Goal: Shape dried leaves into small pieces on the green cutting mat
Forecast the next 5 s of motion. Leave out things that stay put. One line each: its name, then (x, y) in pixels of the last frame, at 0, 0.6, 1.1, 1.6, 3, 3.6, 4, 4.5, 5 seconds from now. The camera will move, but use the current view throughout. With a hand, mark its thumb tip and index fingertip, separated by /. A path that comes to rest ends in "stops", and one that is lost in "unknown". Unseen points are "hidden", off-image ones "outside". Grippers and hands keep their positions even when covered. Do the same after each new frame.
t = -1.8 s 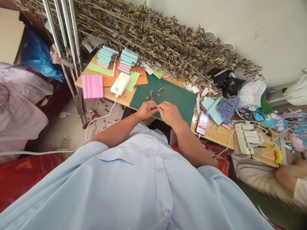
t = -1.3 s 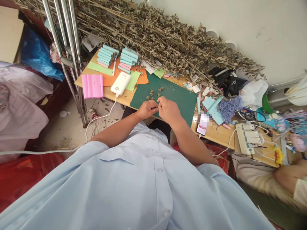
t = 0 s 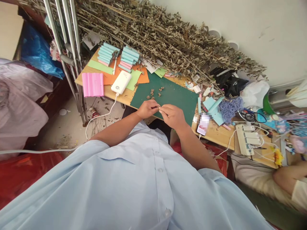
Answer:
right hand: (162, 111)/(157, 110) (159, 108)/(157, 109) (162, 108)/(160, 105) (161, 107)/(158, 102) (163, 105)/(161, 106) (160, 107)/(157, 102) (163, 105)/(163, 98) (163, 108)/(160, 102) (159, 109)/(157, 108)

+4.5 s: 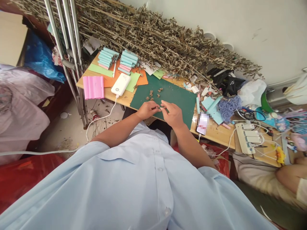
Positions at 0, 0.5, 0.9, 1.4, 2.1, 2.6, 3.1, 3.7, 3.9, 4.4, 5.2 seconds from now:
right hand: (162, 108)/(159, 103) (158, 109)/(156, 109) (159, 109)/(157, 107) (157, 110)/(156, 110) (159, 98)/(155, 96) (161, 97)/(158, 97) (159, 107)/(157, 109) (159, 107)/(158, 108) (159, 108)/(157, 109) (159, 108)/(157, 110) (156, 108)/(156, 110)

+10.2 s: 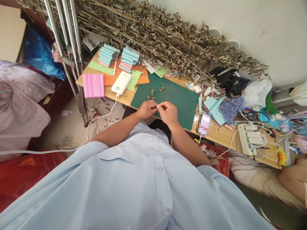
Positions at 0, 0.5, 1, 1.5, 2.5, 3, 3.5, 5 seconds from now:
right hand: (158, 106)/(158, 108) (161, 105)/(161, 105) (158, 110)/(156, 107) (160, 112)/(157, 109) (158, 108)/(158, 110) (161, 109)/(158, 103) stops

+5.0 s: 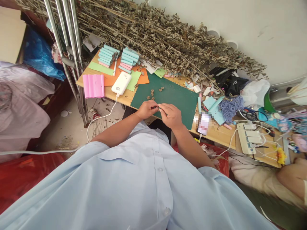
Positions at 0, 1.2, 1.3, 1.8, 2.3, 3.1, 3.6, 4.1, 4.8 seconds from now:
small pink paper tube: (157, 107) (157, 108) (157, 108) (157, 108) (158, 108) (157, 109) (157, 109) (159, 101) (156, 95)
left hand: (160, 109)/(158, 109) (160, 109)/(159, 109) (160, 109)/(159, 110) (161, 109)/(159, 109) (161, 109)/(159, 109) (161, 110)/(157, 110) (161, 110)/(158, 110) (162, 92)/(160, 97) (159, 87)/(155, 92)
right hand: (161, 109)/(157, 105) (160, 110)/(156, 108) (160, 110)/(156, 108) (161, 109)/(157, 107) (162, 108)/(158, 107) (154, 101)/(152, 98) (162, 97)/(160, 97) (172, 108)/(170, 108) (158, 110)/(155, 110)

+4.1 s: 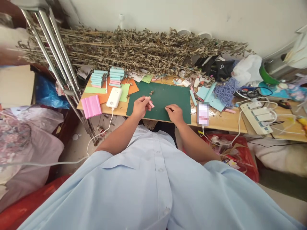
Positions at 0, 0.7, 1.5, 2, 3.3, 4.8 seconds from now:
left hand: (151, 96)/(151, 100) (147, 92)/(145, 97) (153, 106)/(151, 106) (153, 105)/(154, 105) (155, 107)/(156, 106) (155, 108)/(156, 107)
right hand: (166, 107)/(165, 108) (153, 113)/(151, 113) (156, 106)/(155, 106) (161, 107)/(160, 107) (157, 103)/(158, 100) (155, 106)/(152, 107)

